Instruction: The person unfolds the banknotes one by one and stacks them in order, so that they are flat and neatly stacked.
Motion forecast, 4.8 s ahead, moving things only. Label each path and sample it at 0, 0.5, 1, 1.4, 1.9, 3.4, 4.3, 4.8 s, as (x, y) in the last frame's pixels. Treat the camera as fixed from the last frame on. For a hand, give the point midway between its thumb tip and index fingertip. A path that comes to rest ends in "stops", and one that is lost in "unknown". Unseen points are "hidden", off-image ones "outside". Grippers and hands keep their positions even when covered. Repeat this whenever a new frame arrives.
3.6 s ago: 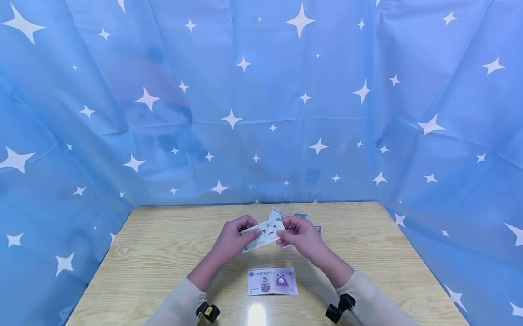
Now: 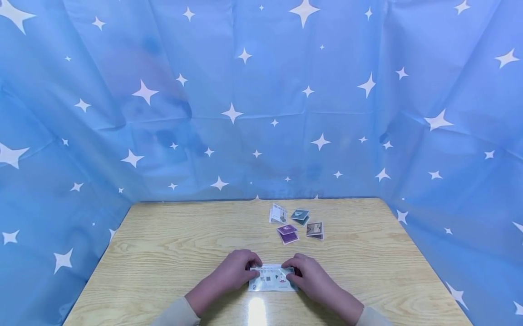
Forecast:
left hand: (267, 271) (266, 271) (265, 272) (266, 267) (272, 223) (283, 215) (280, 210) (280, 212)
right hand: (290, 274) (290, 274) (290, 274) (292, 267) (296, 222) (286, 216) (286, 209) (283, 212)

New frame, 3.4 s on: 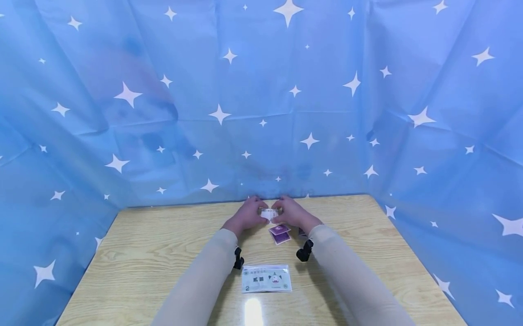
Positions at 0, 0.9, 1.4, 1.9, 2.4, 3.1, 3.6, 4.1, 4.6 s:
white and beige toy banknote: (269, 214) (271, 215) (265, 219) (264, 234) (263, 245) (262, 249) (262, 248) (259, 247) (270, 248)
left hand: (275, 216) (271, 210) (271, 212) (266, 225) (268, 238) (266, 239) stops
right hand: (278, 216) (277, 209) (274, 213) (272, 225) (274, 237) (272, 240) (274, 241) stops

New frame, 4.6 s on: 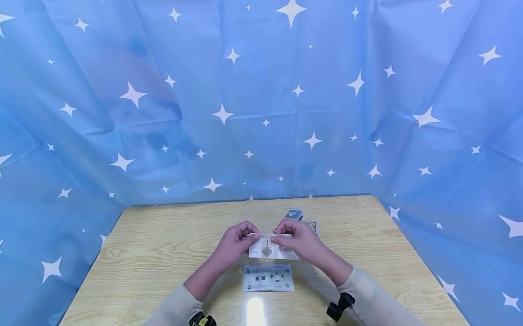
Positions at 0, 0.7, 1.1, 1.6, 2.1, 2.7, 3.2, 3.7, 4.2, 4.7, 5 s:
white and beige toy banknote: (272, 247) (270, 249) (269, 257) (269, 270) (269, 276) stops
left hand: (266, 236) (263, 240) (260, 249) (261, 262) (262, 269) (260, 272) (260, 272) (260, 272) (260, 273) (264, 250) (276, 230)
right hand: (280, 239) (284, 241) (285, 248) (286, 261) (284, 268) (283, 270) (284, 269) (285, 270) (285, 269) (294, 241) (292, 224)

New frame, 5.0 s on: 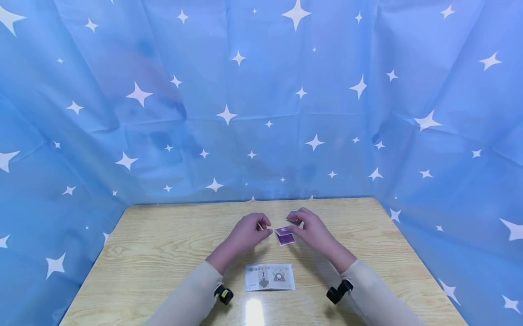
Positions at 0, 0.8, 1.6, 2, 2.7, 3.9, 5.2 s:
dark purple toy banknote: (284, 235) (284, 235) (283, 235) (284, 237) (281, 229) (273, 242) (269, 244)
left hand: (277, 230) (287, 233) (288, 236) (288, 236) (285, 231) (278, 242) (272, 241)
right hand: (294, 224) (291, 233) (292, 236) (291, 234) (290, 227) (284, 235) (280, 241)

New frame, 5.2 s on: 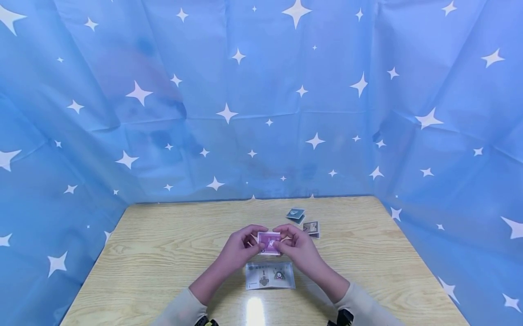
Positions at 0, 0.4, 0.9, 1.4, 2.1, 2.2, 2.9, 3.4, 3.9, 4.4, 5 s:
dark purple toy banknote: (269, 243) (268, 244) (267, 243) (267, 246) (266, 242) (266, 242) (273, 242) (273, 243) (272, 256) (272, 271) (270, 276)
left hand: (272, 240) (273, 241) (271, 241) (272, 240) (270, 237) (270, 238) (268, 237) (265, 239) (266, 252) (266, 265) (265, 270)
right hand: (280, 239) (279, 241) (278, 240) (277, 245) (280, 243) (281, 242) (284, 238) (286, 236) (288, 247) (287, 261) (285, 266)

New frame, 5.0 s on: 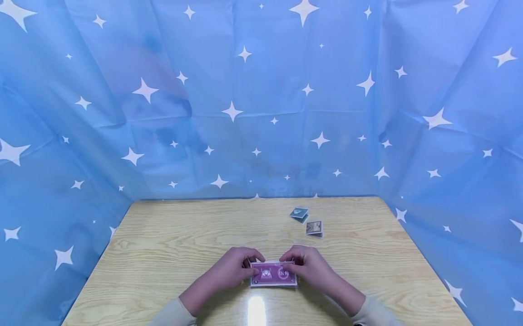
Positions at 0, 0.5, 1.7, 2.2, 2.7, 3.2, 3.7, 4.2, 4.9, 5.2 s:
left hand: (268, 268) (267, 271) (265, 269) (265, 269) (266, 268) (272, 253) (286, 222) (299, 207) (305, 212) (305, 214)
right hand: (288, 265) (285, 269) (287, 266) (287, 267) (287, 264) (298, 246) (308, 214) (309, 206) (309, 215) (307, 216)

